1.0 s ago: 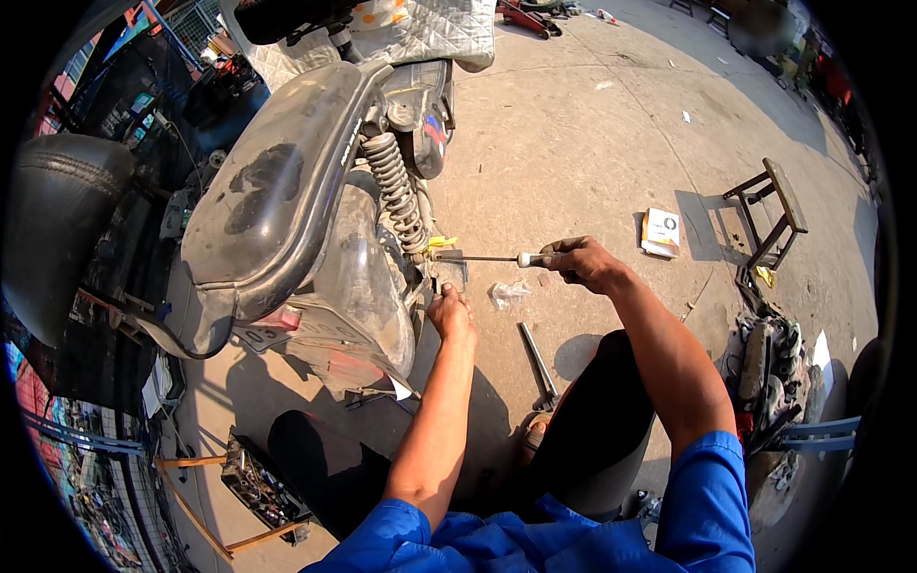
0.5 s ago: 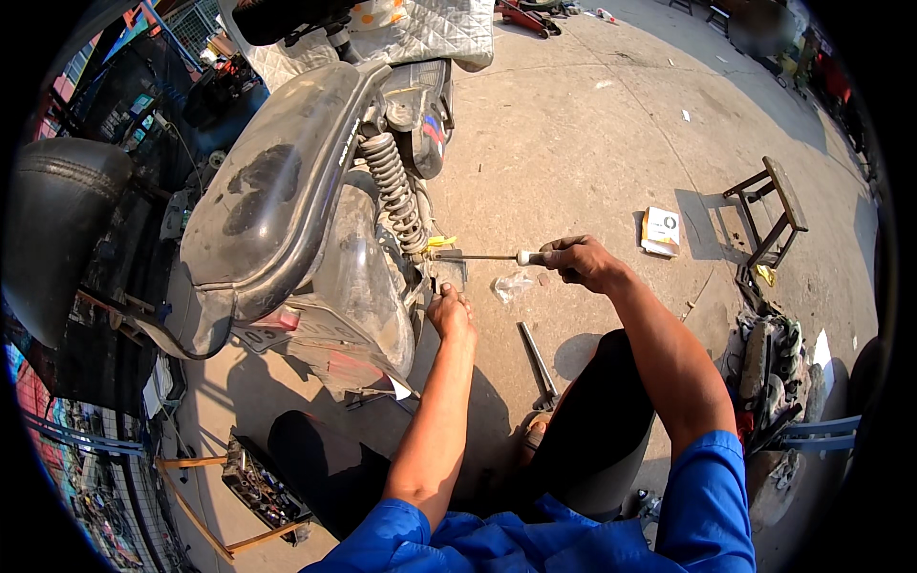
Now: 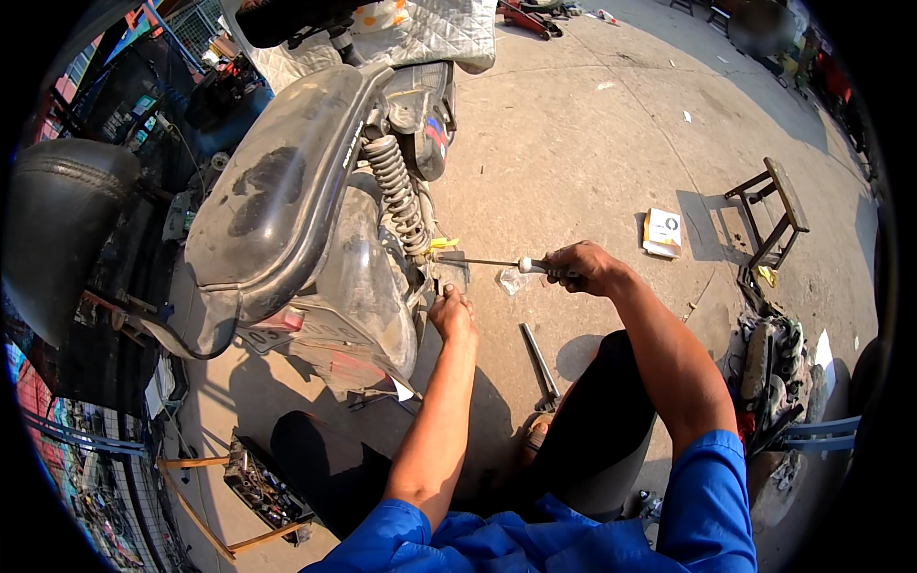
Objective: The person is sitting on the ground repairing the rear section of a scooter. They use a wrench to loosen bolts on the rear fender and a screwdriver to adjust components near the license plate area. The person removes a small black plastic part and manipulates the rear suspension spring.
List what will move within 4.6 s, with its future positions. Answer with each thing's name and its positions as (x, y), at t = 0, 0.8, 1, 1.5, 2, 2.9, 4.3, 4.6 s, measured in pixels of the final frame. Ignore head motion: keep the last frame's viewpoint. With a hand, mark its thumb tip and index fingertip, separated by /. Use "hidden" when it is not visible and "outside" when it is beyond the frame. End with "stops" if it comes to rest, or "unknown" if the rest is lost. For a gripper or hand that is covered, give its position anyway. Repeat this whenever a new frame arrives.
long screwdriver with white-collared handle: (513, 264) (513, 261) (514, 262) (514, 261) (512, 260) (582, 281) (565, 292) (565, 292)
small metal wrench: (438, 286) (437, 287) (437, 287) (437, 286) (438, 287) (495, 395) hidden hidden
left hand: (450, 283)/(458, 295) (450, 284)/(457, 295) (450, 283)/(457, 296) (450, 283)/(456, 294) (450, 284)/(457, 292) (513, 394)/(512, 393) unknown
right hand: (549, 255)/(547, 268) (549, 267)/(544, 263) (550, 267)/(544, 264) (552, 268)/(545, 261) (549, 266)/(542, 259) (597, 279)/(610, 288) (525, 288)/(525, 286) (486, 254)/(487, 254)

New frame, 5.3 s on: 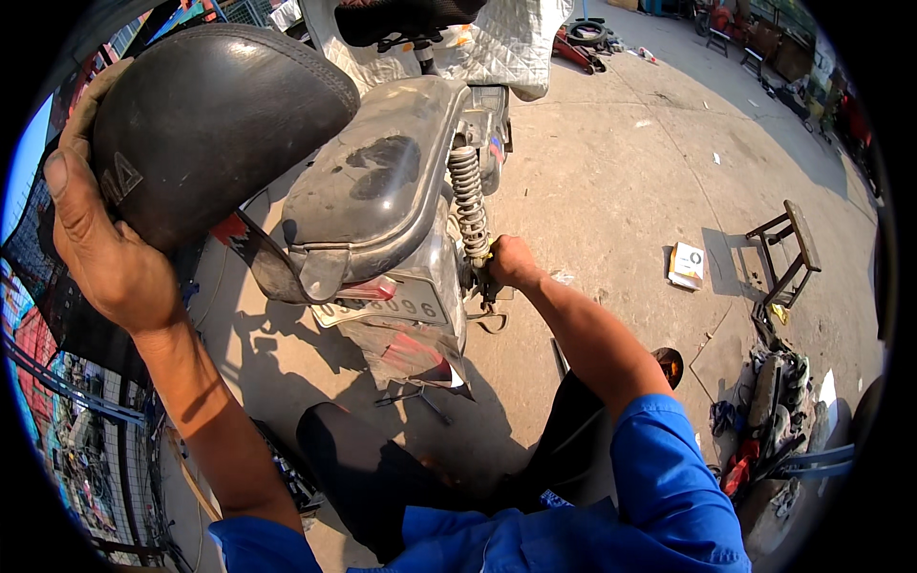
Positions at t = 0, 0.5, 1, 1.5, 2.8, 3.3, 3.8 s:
left hand: (53, 176)/(115, 72) (60, 170)/(115, 74) (64, 170)/(115, 77) (62, 168)/(112, 75) (58, 170)/(110, 82) (62, 170)/(109, 81) (62, 174)/(101, 95)

